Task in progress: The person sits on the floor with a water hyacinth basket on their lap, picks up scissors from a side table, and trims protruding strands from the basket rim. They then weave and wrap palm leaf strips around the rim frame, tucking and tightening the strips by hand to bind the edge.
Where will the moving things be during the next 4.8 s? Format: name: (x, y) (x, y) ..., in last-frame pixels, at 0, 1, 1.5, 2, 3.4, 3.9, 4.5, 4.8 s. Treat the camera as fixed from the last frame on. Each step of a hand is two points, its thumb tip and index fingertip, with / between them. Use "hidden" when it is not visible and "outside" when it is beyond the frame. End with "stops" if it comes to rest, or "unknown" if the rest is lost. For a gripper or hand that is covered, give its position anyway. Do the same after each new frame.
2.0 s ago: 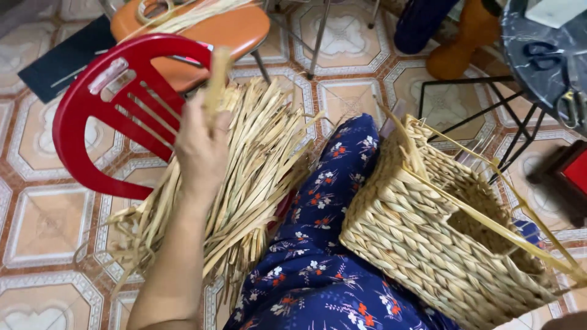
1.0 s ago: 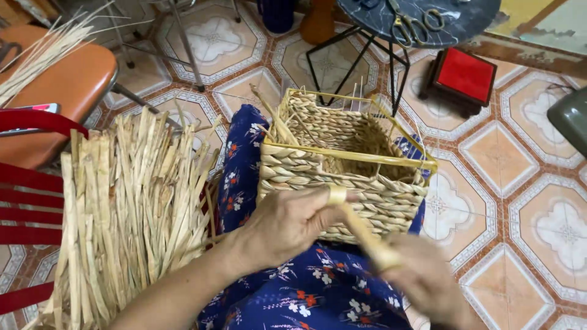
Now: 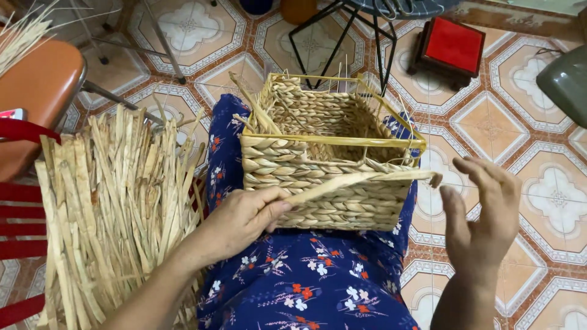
dried pale leaf strip: (339, 183) (340, 235) (349, 228) (379, 220) (393, 174) (362, 168) stops
left hand: (288, 208)/(288, 214) (354, 250)/(338, 257) (260, 209)/(264, 221) (270, 231)/(258, 247) (353, 176)/(355, 165) (346, 172)/(350, 159) (346, 162)/(337, 164) (327, 175)/(316, 168)
right hand: (441, 192)/(451, 178) (350, 257)/(354, 263) (476, 248)/(457, 237) (508, 205)/(482, 205) (413, 190)/(427, 193) (369, 170)/(370, 159) (373, 178)/(383, 171) (380, 178)/(390, 174)

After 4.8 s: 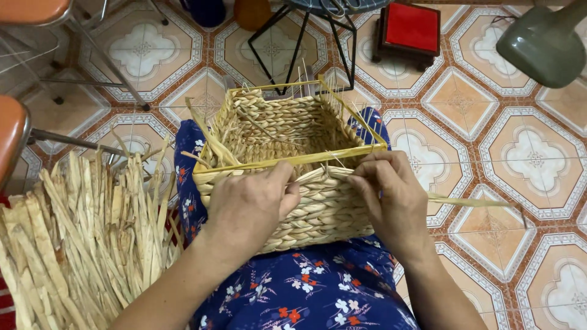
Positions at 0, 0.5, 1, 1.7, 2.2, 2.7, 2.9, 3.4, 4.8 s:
dried pale leaf strip: (335, 171) (329, 176) (355, 177) (350, 173) (366, 178) (368, 178) (369, 175) (388, 168) (374, 181)
left hand: (298, 184)/(285, 180) (268, 221)/(263, 218) (332, 190)/(338, 161) (326, 173)/(332, 162) (342, 177)/(359, 157) (346, 178)/(352, 167) (350, 171)/(349, 162) (356, 174)/(349, 170) (367, 164)/(371, 156)
right hand: (354, 176)/(363, 172) (355, 180)/(364, 174) (370, 201)/(370, 191) (350, 172)/(348, 159) (387, 173)/(393, 158) (394, 171)/(401, 157) (380, 197)/(391, 186) (402, 174)/(409, 166) (389, 179)/(393, 165)

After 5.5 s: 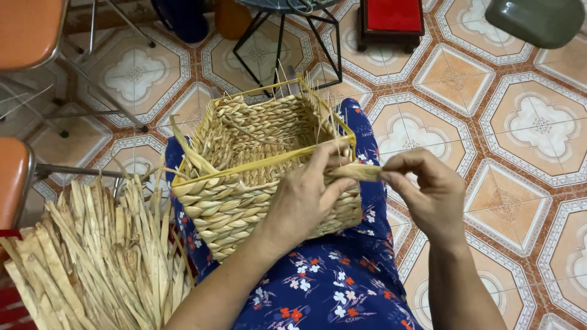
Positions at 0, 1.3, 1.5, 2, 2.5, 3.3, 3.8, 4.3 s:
woven water hyacinth basket: (268, 170) (268, 180) (270, 180) (259, 197) (237, 232) (296, 181) (285, 188) (285, 188)
dried pale leaf strip: (358, 171) (355, 182) (356, 187) (330, 204) (305, 228) (380, 166) (368, 182) (368, 182)
dried pale leaf strip: hidden hidden hidden hidden hidden (82, 273) (105, 230) (324, 220)
left hand: (347, 178)/(340, 149) (352, 163)/(346, 156) (357, 163)/(347, 156) (359, 167)/(356, 151) (276, 201)/(273, 186) (108, 283)/(101, 286) (116, 268)/(123, 256) (290, 260)/(300, 263)
right hand: (382, 176)/(386, 169) (367, 153)/(367, 127) (368, 152)/(371, 136) (390, 149)/(389, 141) (395, 149)/(381, 135) (434, 136)/(427, 126) (434, 147)/(428, 135) (357, 203)/(347, 182)

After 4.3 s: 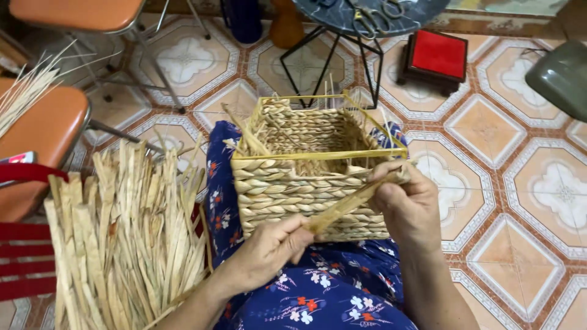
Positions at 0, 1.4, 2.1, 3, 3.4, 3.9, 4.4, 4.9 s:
woven water hyacinth basket: (316, 170) (316, 170) (316, 170) (300, 162) (297, 162) (295, 161) (295, 159) (299, 158)
dried pale leaf strip: (391, 179) (391, 179) (391, 179) (388, 183) (385, 181) (381, 185) stops
dried pale leaf strip: (347, 204) (338, 267) (387, 204) (390, 166) (391, 152) (384, 154) (380, 152) (383, 157)
left hand: (308, 233)/(313, 241) (350, 279)/(323, 290) (313, 232)/(320, 230) (376, 173)/(378, 155) (376, 160)/(368, 160) (369, 159)/(361, 161) (376, 156)/(359, 161) (381, 153)/(381, 166)
right hand: (383, 191)/(374, 174) (354, 279)/(359, 288) (463, 198)/(450, 188) unknown

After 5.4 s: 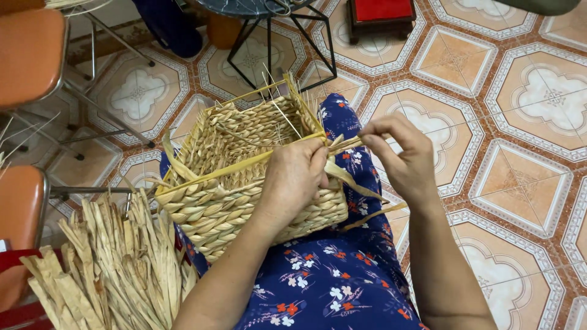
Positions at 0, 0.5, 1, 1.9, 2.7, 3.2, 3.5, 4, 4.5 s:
woven water hyacinth basket: (251, 174) (251, 184) (233, 206) (275, 161) (244, 169) (246, 167) (234, 169) (250, 167) (255, 166)
dried pale leaf strip: (343, 176) (346, 143) (338, 119) (233, 120) stops
dried pale leaf strip: (345, 144) (367, 146) (355, 147) (236, 159) (242, 154) (229, 124) (217, 123) (232, 171) (245, 165)
left hand: (326, 147)/(331, 159) (329, 152)/(324, 163) (316, 154)/(311, 168) (200, 179)/(193, 173) (198, 174)/(197, 167) (196, 172)/(200, 168) (197, 171)/(201, 168) (207, 167)/(214, 166) (211, 175)/(220, 167)
right hand: (353, 147)/(351, 142) (364, 128)/(357, 124) (391, 137)/(385, 127) (398, 131)/(392, 141) (369, 137)/(371, 122) (216, 161)/(211, 153) (203, 176)/(200, 171) (248, 175)/(247, 166) (259, 163)/(254, 158)

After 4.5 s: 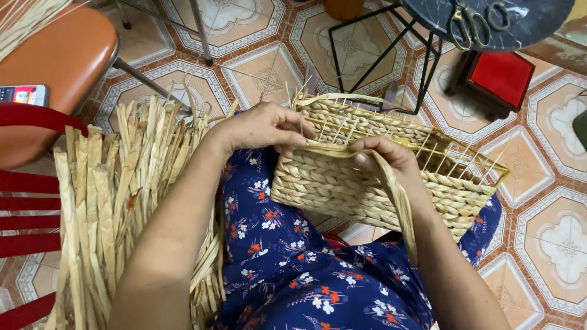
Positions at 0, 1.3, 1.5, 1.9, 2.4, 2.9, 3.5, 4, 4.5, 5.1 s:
woven water hyacinth basket: (383, 172) (388, 165) (390, 167) (387, 164) (384, 168) (386, 168) (380, 164) (385, 160) (379, 163) (385, 164)
dried pale leaf strip: (341, 151) (390, 162) (433, 135) (381, 121) (371, 128) (373, 135) (371, 174) (372, 154) (357, 141) (340, 151)
left hand: (302, 137)/(312, 134) (314, 138)/(315, 132) (313, 135)/(313, 130) (308, 133)/(307, 129) (306, 133)/(309, 130) (312, 131)/(316, 130) (310, 141)/(314, 136) (306, 133)/(306, 115) (328, 146)/(328, 138) (326, 134)/(326, 131)
right hand: (356, 159)/(352, 150) (477, 253)/(447, 164) outside/(578, 131) (361, 158)/(362, 138) (334, 151)/(329, 149) (331, 167)/(329, 145) (458, 237)/(457, 206) (404, 206)/(404, 182) (427, 143)/(393, 131) (346, 155)/(335, 143)

